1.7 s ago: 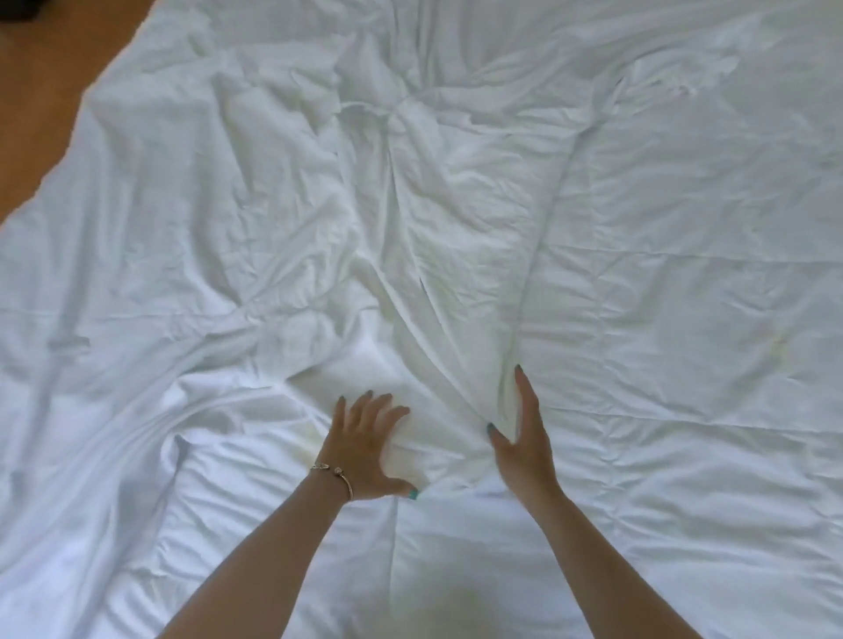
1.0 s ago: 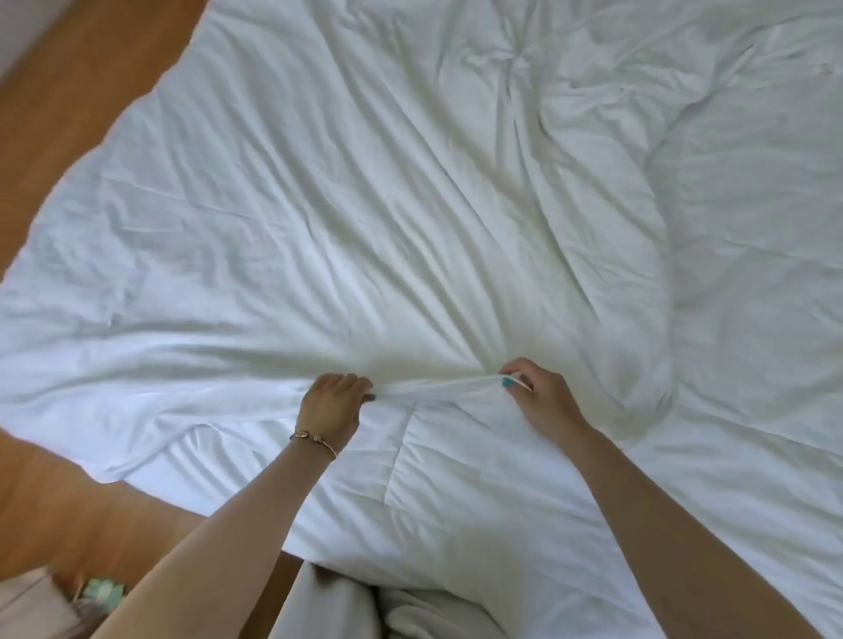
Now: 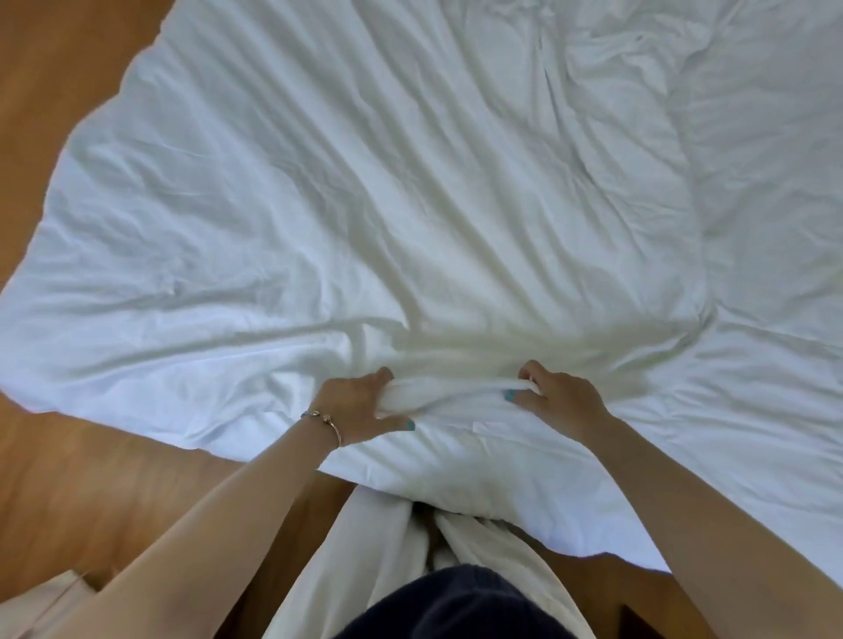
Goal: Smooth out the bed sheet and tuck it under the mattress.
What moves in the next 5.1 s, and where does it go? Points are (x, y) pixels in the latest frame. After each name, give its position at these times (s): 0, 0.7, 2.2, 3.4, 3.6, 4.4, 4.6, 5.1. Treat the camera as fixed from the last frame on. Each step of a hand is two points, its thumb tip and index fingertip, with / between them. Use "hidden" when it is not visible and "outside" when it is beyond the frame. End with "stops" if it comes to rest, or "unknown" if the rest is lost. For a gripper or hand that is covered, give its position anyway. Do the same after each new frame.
white bed sheet: (408, 198) (390, 227) (515, 250) (467, 209) (465, 196) (484, 167) (486, 157) (467, 147)
left hand: (405, 413)/(386, 382) (311, 443)/(347, 423) (620, 379)/(622, 338) (592, 346)/(603, 335) (610, 334)/(614, 329) (665, 316)/(631, 283) (673, 284)/(652, 275) (633, 274)/(617, 279)
right hand: (508, 396)/(524, 382) (458, 479)/(453, 441) (681, 363)/(658, 322) (644, 319)/(610, 320) (641, 294)/(618, 289) (662, 294)/(677, 279) (661, 285)/(670, 274) (615, 224)/(613, 171)

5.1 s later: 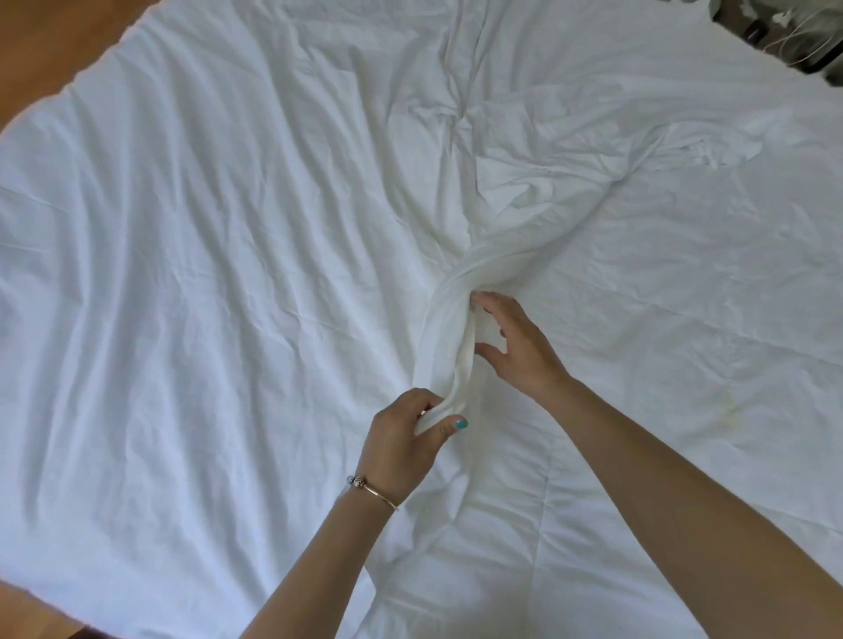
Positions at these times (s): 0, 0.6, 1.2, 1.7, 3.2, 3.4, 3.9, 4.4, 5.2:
white bed sheet: (316, 250) (368, 206) (411, 184) (456, 164) (750, 476) (790, 504) outside outside outside
left hand: (461, 416)/(445, 419) (506, 293)/(501, 255) (477, 236)/(468, 220) (537, 293)/(558, 288) outside outside outside outside outside
right hand: (473, 346)/(473, 293) (515, 296)/(521, 253) (481, 272)/(491, 246) (562, 268)/(559, 251) outside outside outside outside outside

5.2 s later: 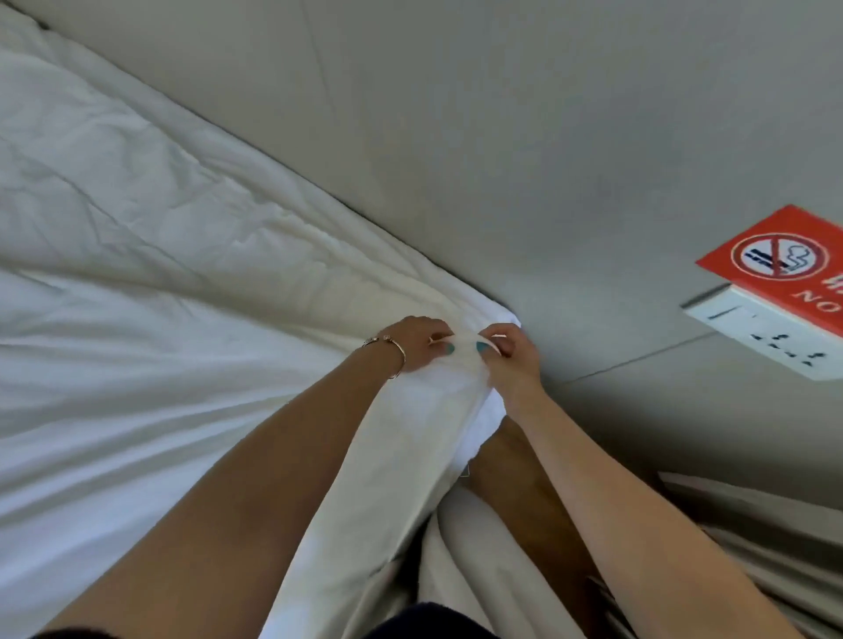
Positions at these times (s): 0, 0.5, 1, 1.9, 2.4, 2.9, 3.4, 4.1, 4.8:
white bed sheet: (171, 395) (260, 393) (298, 376) (341, 395) (312, 396) (371, 362) (358, 367) (225, 431) (225, 484)
left hand: (448, 344)/(451, 335) (472, 403)/(466, 403) (499, 424)/(525, 417) (431, 316)/(429, 312) (394, 285)/(385, 287) (409, 269)/(406, 272) (422, 280)/(425, 275) (337, 586)/(360, 542) outside
right hand: (483, 350)/(481, 337) (562, 484)/(549, 461) (536, 477)/(539, 462) (461, 328)/(476, 331) (530, 415)/(535, 434) (538, 372)/(538, 373) (540, 376)/(546, 372) (349, 583)/(390, 551) outside

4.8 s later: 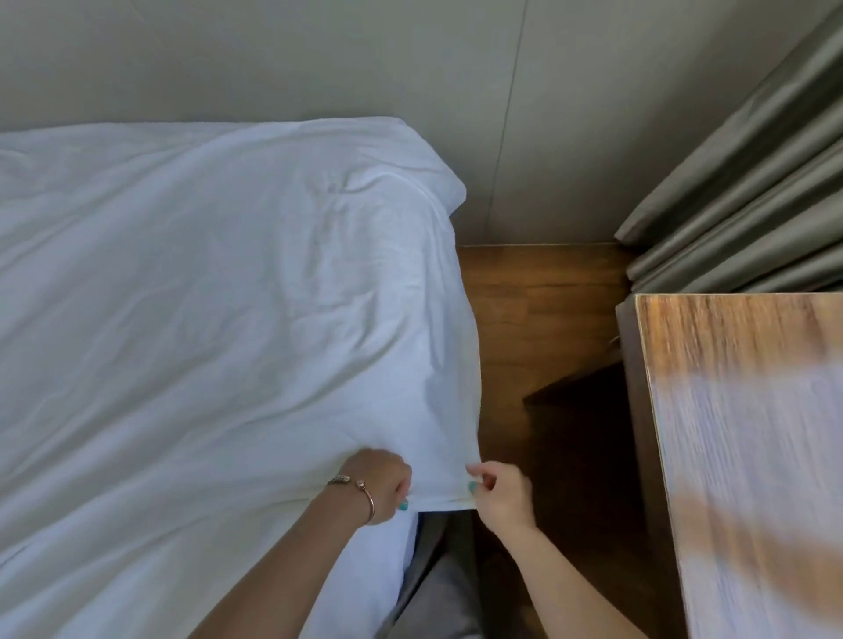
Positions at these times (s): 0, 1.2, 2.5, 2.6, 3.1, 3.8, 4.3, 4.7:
white bed sheet: (211, 356) (89, 397) outside outside outside outside stops
left hand: (400, 489)/(401, 494) (294, 483)/(293, 482) (122, 259)/(32, 261) (123, 259)/(32, 261) (104, 214)/(27, 204) (138, 303)/(91, 304) (320, 619)/(250, 593) outside
right hand: (477, 486)/(469, 469) (361, 460)/(359, 459) (51, 220)/(57, 209) (50, 225)/(60, 223) (66, 133)/(61, 140) (181, 182)/(171, 163) (280, 506)/(271, 478) outside/(292, 617)

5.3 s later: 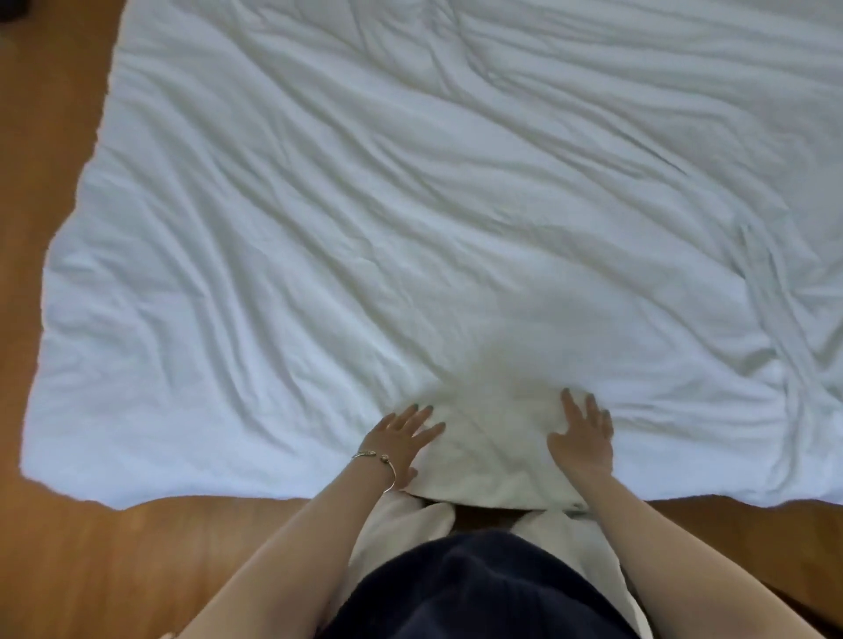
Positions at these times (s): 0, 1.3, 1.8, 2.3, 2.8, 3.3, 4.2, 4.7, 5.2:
white bed sheet: (461, 211) (461, 211) (461, 211) (461, 211) (38, 194) (3, 184) (87, 189) (88, 190) (413, 148)
left hand: (413, 465)/(442, 416) (70, 415)/(99, 383) (51, 342)/(87, 347) (11, 352)/(19, 361) outside outside outside outside outside
right hand: (558, 437)/(570, 391) (152, 423)/(193, 391) (84, 399)/(131, 359) outside/(23, 424) outside outside outside/(3, 426) outside outside

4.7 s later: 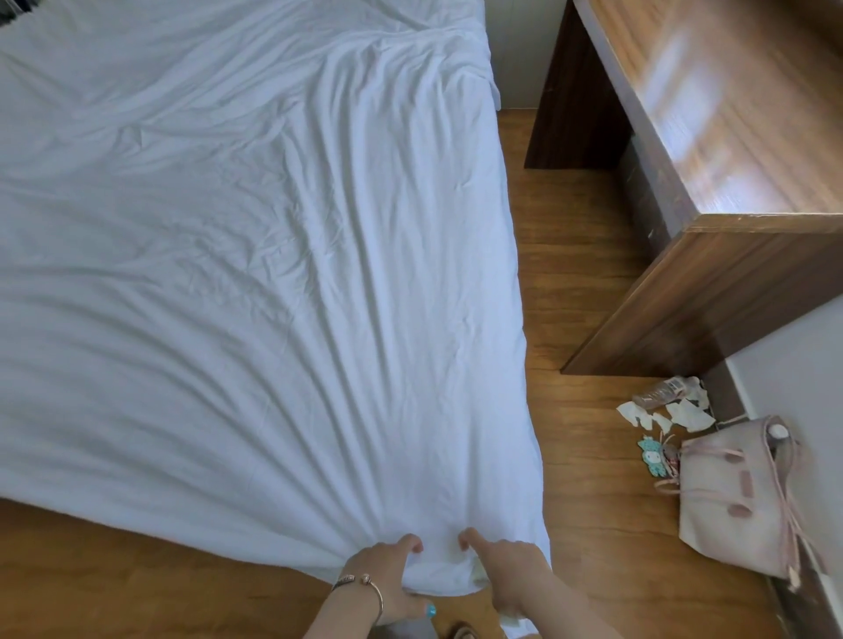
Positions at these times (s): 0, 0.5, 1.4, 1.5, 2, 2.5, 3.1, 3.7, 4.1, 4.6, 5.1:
white bed sheet: (237, 237) (214, 240) (214, 240) (214, 240) outside outside (232, 227) (232, 227) outside outside outside
left hand: (431, 607)/(420, 546) (420, 633)/(406, 593) (71, 445)/(98, 394) (71, 455)/(98, 420) (1, 466)/outside (11, 436)/(25, 441) outside outside outside outside outside
right hand: (508, 587)/(466, 541) outside/(471, 563) (104, 465)/(139, 397) (132, 476)/(149, 405) (98, 412)/(100, 423) (63, 456)/(82, 428) (15, 555)/(77, 497) outside outside outside outside

